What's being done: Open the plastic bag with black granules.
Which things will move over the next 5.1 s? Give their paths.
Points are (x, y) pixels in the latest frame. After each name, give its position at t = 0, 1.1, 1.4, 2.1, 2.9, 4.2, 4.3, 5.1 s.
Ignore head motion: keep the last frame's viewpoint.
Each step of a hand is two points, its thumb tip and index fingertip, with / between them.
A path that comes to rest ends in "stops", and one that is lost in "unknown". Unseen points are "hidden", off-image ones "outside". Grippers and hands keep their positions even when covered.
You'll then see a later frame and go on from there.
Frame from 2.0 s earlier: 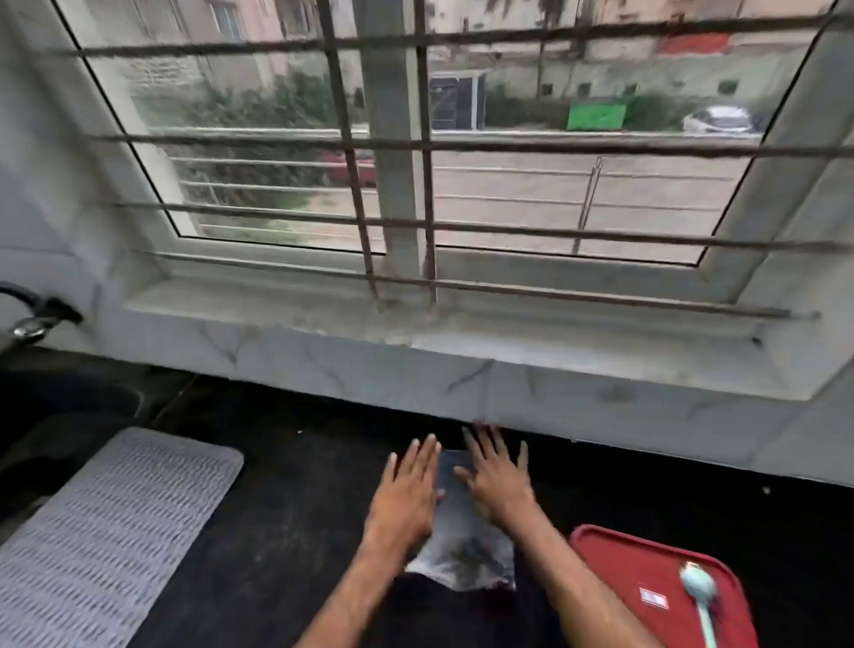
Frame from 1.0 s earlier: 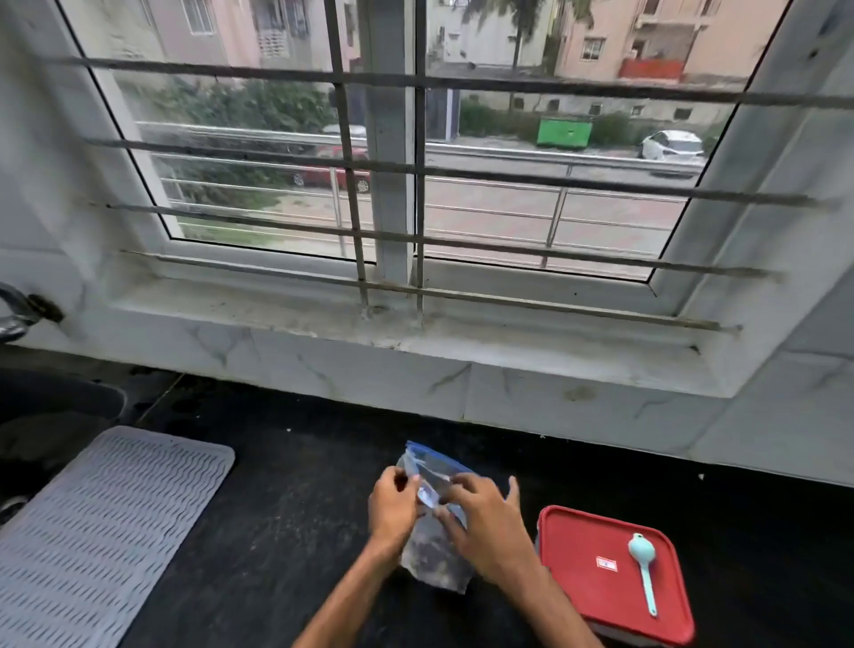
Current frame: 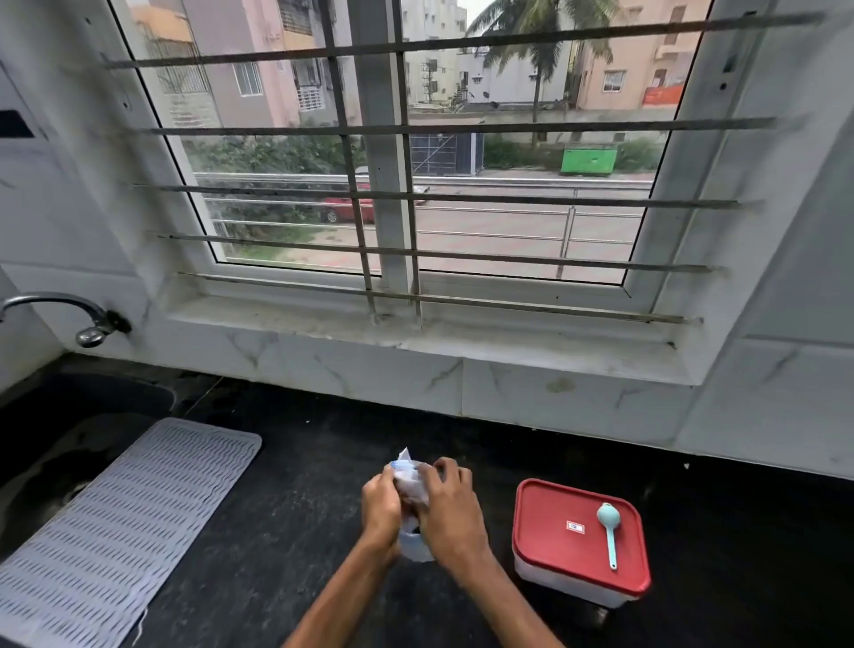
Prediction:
blue-edged zip bag of black granules: (411, 505) (421, 489) (420, 491) (424, 489) (422, 490) (410, 507) (405, 507) (408, 514)
left hand: (388, 468)/(411, 479) (401, 472)/(410, 459) (383, 471)/(405, 479) (431, 460)/(437, 474) (403, 470)/(407, 476) (400, 470)/(403, 470) (398, 472)/(401, 467) (389, 485)/(384, 480)
right hand: (419, 497)/(417, 468) (417, 482)/(432, 470) (451, 489)/(435, 491) (419, 492)/(419, 465) (440, 481)/(442, 488) (425, 507)/(422, 486) (411, 515)/(412, 500) (438, 506)/(429, 500)

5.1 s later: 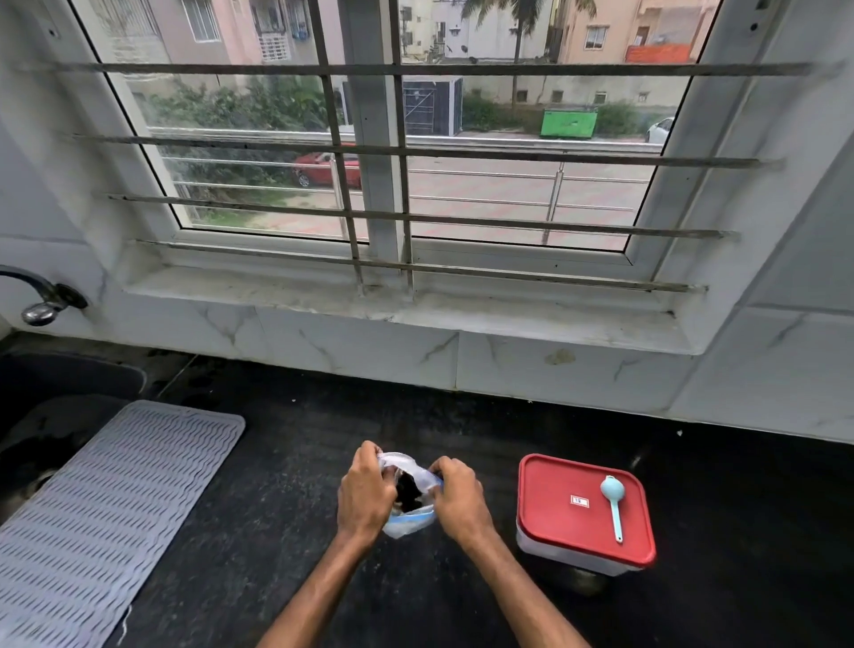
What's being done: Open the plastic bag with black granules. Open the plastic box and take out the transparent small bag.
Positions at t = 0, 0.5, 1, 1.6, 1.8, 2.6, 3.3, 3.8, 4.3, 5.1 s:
light blue measuring spoon: (615, 504) (615, 504) (651, 511) (695, 519) (676, 544) (673, 572) stops
red plastic box lid: (586, 509) (586, 509) (586, 509) (586, 509) (586, 509) (572, 527) (563, 538) (603, 475) (665, 448) (603, 476)
left hand: (388, 468)/(383, 463) (405, 479)/(391, 469) (525, 487)/(526, 442) (555, 574)/(550, 513) (553, 581)/(543, 515) (538, 591)/(506, 480) (534, 583)/(500, 484) (538, 594)/(527, 494) (542, 587)/(501, 468) (555, 531)/(519, 472)
right hand: (440, 487)/(431, 481) (450, 479)/(441, 470) (578, 460)/(587, 441) (682, 526)/(688, 502) (667, 549)/(669, 527) (511, 554)/(522, 497) (488, 577)/(505, 520) (634, 466)/(600, 470) (725, 458)/(723, 458) (596, 504)/(599, 463)

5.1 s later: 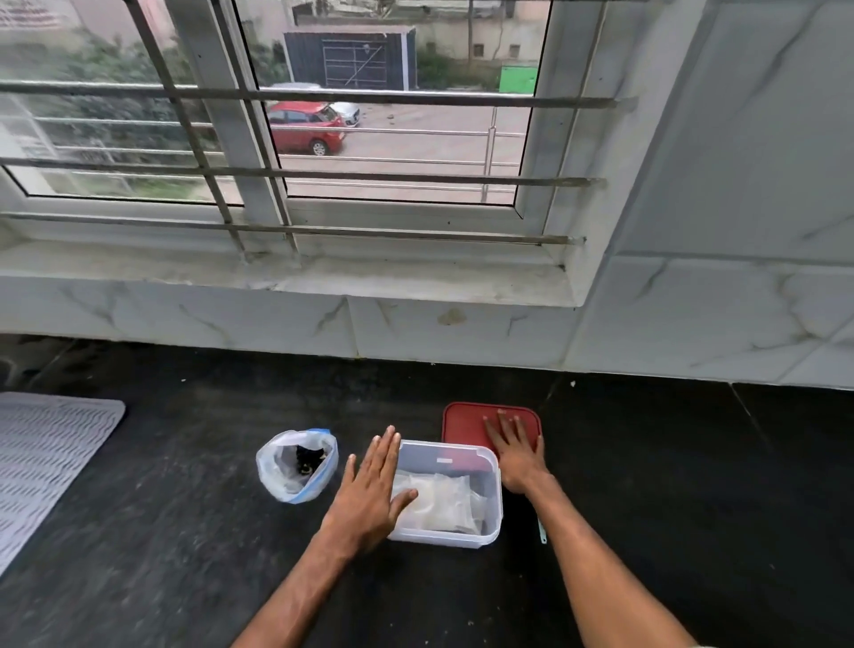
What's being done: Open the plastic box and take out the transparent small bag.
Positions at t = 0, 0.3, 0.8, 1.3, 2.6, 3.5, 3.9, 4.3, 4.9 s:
small translucent pouch: hidden hidden hidden hidden (329, 448) (339, 460) (323, 465) (320, 477) (365, 541)
left hand: (414, 489)/(392, 434) (414, 488)/(395, 436) (417, 484)/(397, 433) (413, 487)/(394, 434) (315, 453)/(317, 462) (307, 460)/(307, 465) (324, 504)/(307, 425) (314, 493)/(311, 457) (370, 554)/(357, 515)
right hand: (482, 458)/(489, 418) (477, 453)/(490, 414) (458, 455)/(441, 453) (444, 488)/(443, 482) (317, 454)/(315, 455) (325, 460)/(339, 455) (302, 465)/(301, 440) (277, 506)/(286, 488) (369, 558)/(355, 549)

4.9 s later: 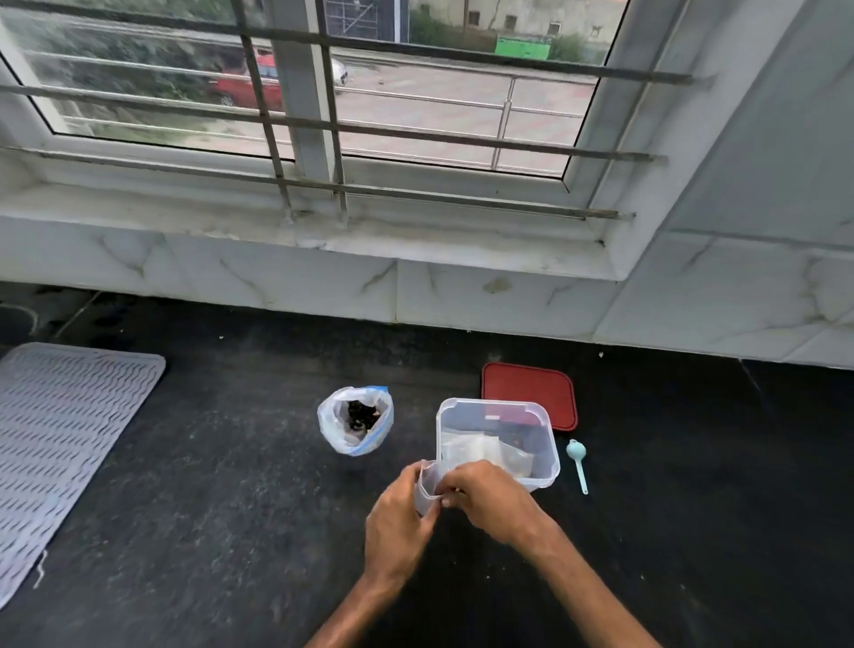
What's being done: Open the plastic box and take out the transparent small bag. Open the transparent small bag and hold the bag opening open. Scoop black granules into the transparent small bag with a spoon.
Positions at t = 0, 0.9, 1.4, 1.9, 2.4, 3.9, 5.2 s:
light blue measuring spoon: (579, 462) (579, 462) (572, 451) (442, 394) (373, 412) (364, 413) (417, 414)
left hand: (449, 496)/(433, 463) (464, 481)/(412, 418) (446, 456)/(430, 408) (350, 437)/(305, 429) (347, 402)/(326, 373) (343, 398)/(349, 409) (369, 414)/(367, 401)
right hand: (447, 501)/(431, 493) (500, 453)/(493, 438) (573, 457)/(587, 448) (454, 407)/(448, 387) (388, 405)/(387, 409) (366, 410)/(365, 423) (424, 413)/(422, 426)

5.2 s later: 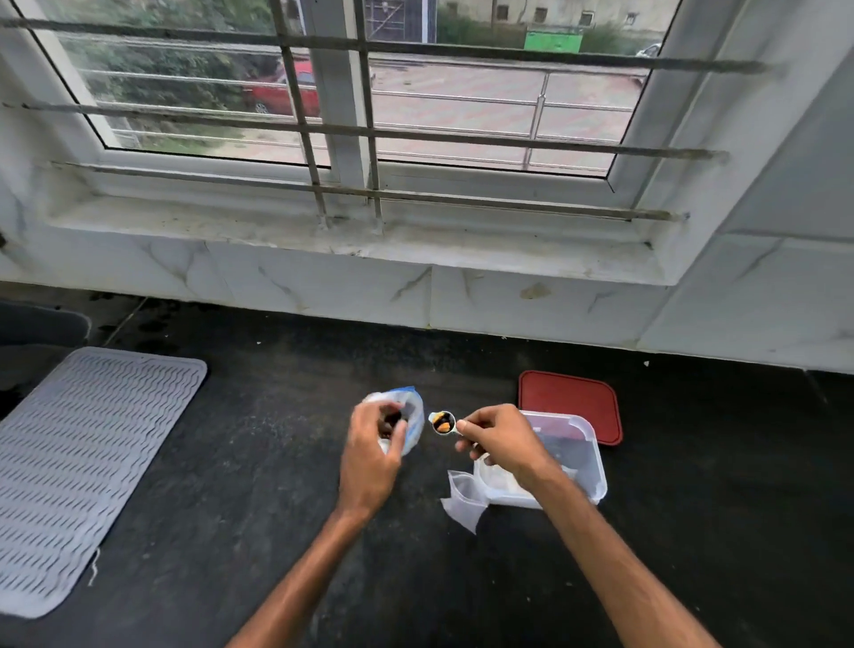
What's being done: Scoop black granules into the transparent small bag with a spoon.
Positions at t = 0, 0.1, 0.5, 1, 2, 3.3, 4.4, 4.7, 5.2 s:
blue-edged zip bag of black granules: (398, 418) (387, 420) (387, 420) (387, 420) (387, 420) (390, 419) (372, 427) stops
light blue measuring spoon: (452, 425) (472, 440) (485, 485) (476, 491) (484, 491) (398, 428) (463, 437) (497, 489) (483, 501)
left hand: (404, 424)/(402, 411) (448, 469)/(446, 452) (470, 513)/(466, 500) (467, 523)/(463, 510) (474, 527)/(473, 509) (379, 428)/(385, 428) (445, 484)/(440, 448) (467, 508)/(470, 500) (459, 526)/(466, 516)
right hand: (460, 424)/(458, 437) (481, 438)/(481, 453) (493, 481)/(495, 499) (478, 502)/(482, 498) (488, 498)/(487, 491) (407, 437)/(400, 435) (473, 444)/(467, 445) (511, 491)/(504, 489) (487, 510)/(481, 491)

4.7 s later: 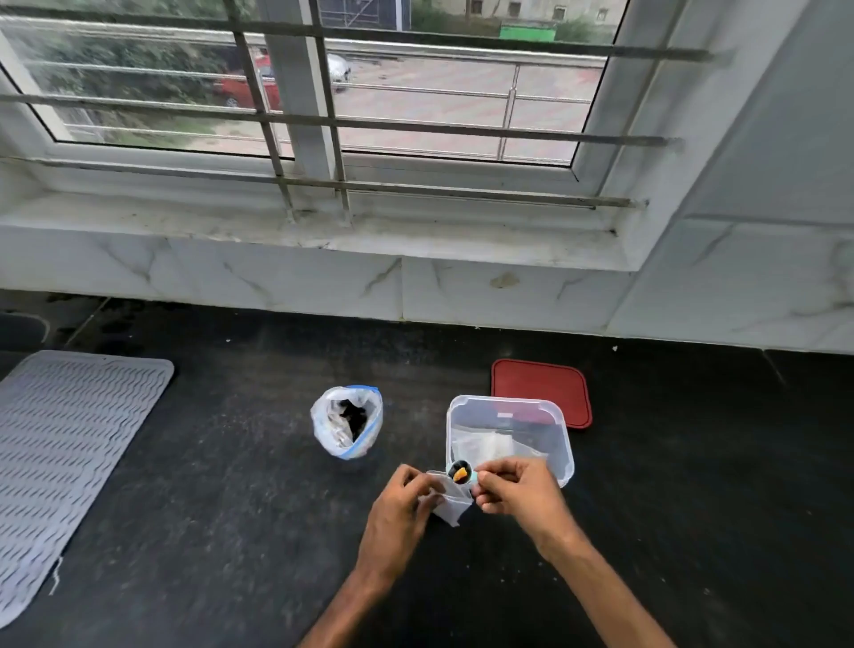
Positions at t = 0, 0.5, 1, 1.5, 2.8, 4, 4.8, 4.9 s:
light blue measuring spoon: (470, 477) (456, 489) (450, 465) (361, 413) (432, 436) (467, 474) (609, 512) hidden
left hand: (441, 497)/(444, 489) (433, 516)/(440, 505) (410, 478)/(405, 466) (346, 409)/(321, 402) (419, 491)/(406, 449) (456, 497)/(451, 436) (477, 484)/(487, 460) (431, 475)/(439, 452)
right hand: (483, 478)/(476, 476) (460, 498)/(454, 480) (461, 471)/(456, 466) (369, 409)/(368, 416) (442, 440)/(436, 440) (470, 486)/(471, 469) (598, 523)/(618, 504) (572, 502)/(578, 487)

